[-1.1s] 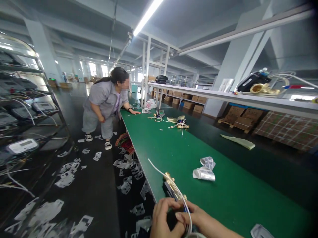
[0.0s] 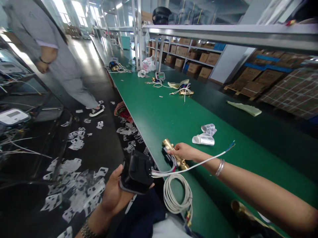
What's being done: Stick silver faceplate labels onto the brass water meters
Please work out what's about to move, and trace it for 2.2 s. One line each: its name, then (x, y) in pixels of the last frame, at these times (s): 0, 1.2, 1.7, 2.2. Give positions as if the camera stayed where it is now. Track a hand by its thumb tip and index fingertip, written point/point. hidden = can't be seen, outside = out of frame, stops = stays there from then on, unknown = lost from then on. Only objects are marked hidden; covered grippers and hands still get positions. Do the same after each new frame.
brass water meter with black housing and cable: (144, 171) (182, 159) (183, 174) (193, 183)
left hand: (123, 166)/(138, 162) (181, 182)/(190, 169) unknown
right hand: (167, 152)/(176, 156) (191, 144)/(193, 137) (193, 162)/(195, 158) (208, 178)/(209, 175)

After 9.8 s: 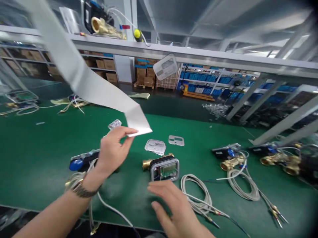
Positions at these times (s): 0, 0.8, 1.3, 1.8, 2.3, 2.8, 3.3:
brass water meter with black housing and cable: (229, 157) (229, 157) (229, 153) (228, 149) (232, 150) stops
long white backing paper strip: (94, 89) (222, 177) (210, 172) (208, 149) (213, 148) (207, 150) (193, 155)
left hand: (132, 139)/(134, 135) (202, 189)/(209, 175) (226, 191)/(210, 168) (208, 156)/(202, 153) (210, 148)/(208, 150) (198, 118)/(194, 122) (178, 104)/(177, 105)
right hand: (156, 205)/(148, 187) (235, 164)/(233, 158) (225, 156)/(241, 143) (222, 149)/(240, 138) (221, 156)/(222, 154) (230, 180)/(231, 186) (215, 200)/(220, 207)

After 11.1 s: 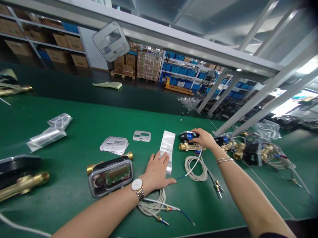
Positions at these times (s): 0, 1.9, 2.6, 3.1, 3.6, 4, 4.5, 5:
brass water meter with black housing and cable: (19, 175) (19, 175) (19, 175) (19, 175) (18, 182) outside outside (1, 225)
brass water meter with black housing and cable: (190, 140) (166, 135) stops
curled strip of silver labels: (50, 133) (54, 137) (39, 135) (39, 135) (36, 137) stops
small silver label: hidden hidden hidden hidden (25, 136) outside outside outside
left hand: (179, 183)/(170, 157) (23, 136)/(29, 145) (14, 133)/(30, 134) (15, 134)/(30, 135) (4, 173)/(5, 155) outside outside outside
right hand: (190, 139)/(191, 134) (45, 134)/(54, 132) (23, 135)/(26, 134) (26, 135)/(26, 135) (18, 133)/(37, 132) outside/(1, 175) outside outside

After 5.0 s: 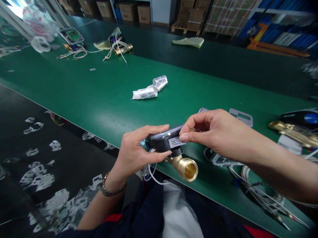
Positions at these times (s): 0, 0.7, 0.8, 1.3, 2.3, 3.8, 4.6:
brass water meter with black housing and cable: (170, 149) (170, 148) (170, 148) (171, 149) (163, 128) stops
curled strip of silver labels: (150, 90) (150, 90) (150, 90) (150, 90) hidden (150, 86) (156, 84)
left hand: (171, 152)/(167, 130) (169, 150)/(167, 128) (169, 150)/(167, 128) (170, 152)/(168, 129) (173, 112)/(166, 107) (148, 82)/(146, 93) (149, 79)/(147, 89)

